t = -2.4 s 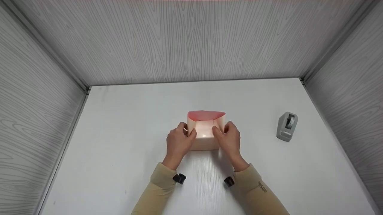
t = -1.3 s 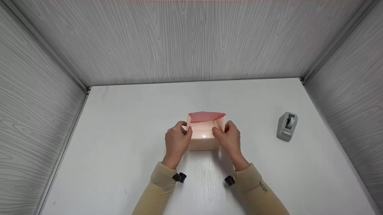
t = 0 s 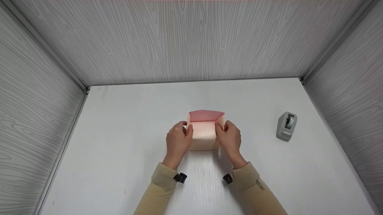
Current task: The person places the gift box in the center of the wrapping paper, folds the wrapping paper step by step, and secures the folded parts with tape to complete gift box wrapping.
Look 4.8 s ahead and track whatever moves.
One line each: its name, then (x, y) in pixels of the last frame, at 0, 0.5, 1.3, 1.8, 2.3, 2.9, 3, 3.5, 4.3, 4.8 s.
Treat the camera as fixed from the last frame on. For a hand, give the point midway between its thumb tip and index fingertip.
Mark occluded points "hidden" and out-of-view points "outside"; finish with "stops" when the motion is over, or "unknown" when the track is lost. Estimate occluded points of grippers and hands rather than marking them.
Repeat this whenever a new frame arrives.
left hand: (187, 122) (187, 125) (194, 125) (197, 128) stops
right hand: (218, 125) (216, 126) (215, 127) (214, 125) (218, 127) (220, 127) (220, 126) (219, 120) (219, 117) (217, 124)

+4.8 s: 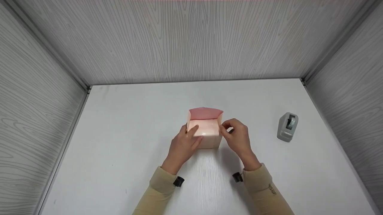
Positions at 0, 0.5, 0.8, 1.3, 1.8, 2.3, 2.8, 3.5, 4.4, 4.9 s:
right hand: (218, 124) (211, 126) (206, 127) (202, 126) (213, 130) (209, 131) (202, 128) (201, 126) (215, 116) (212, 116)

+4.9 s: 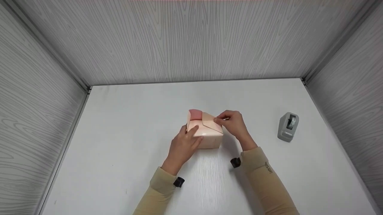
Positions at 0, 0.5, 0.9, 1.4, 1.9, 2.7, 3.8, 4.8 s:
left hand: (198, 129) (198, 129) (198, 129) (198, 129) (198, 129) (198, 129) (199, 128) (186, 128)
right hand: (213, 116) (211, 115) (208, 113) (204, 109) (200, 107) (209, 125) (205, 131) (205, 131)

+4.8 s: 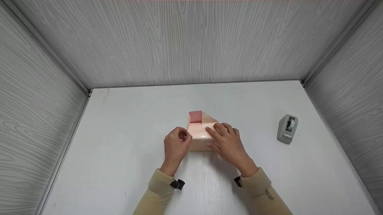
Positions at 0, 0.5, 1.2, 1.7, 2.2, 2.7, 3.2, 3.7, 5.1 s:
left hand: (186, 130) (186, 128) (186, 118) (186, 114) (186, 130) (185, 131) (185, 125) (185, 117) (194, 127)

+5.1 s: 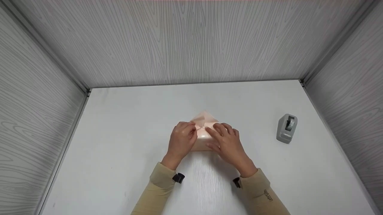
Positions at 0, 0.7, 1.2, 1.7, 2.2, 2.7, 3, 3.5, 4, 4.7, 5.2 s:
left hand: (194, 127) (192, 131) (193, 132) (197, 130) (198, 128) (191, 118) (192, 119) (193, 118) (195, 117) (201, 113) (202, 112)

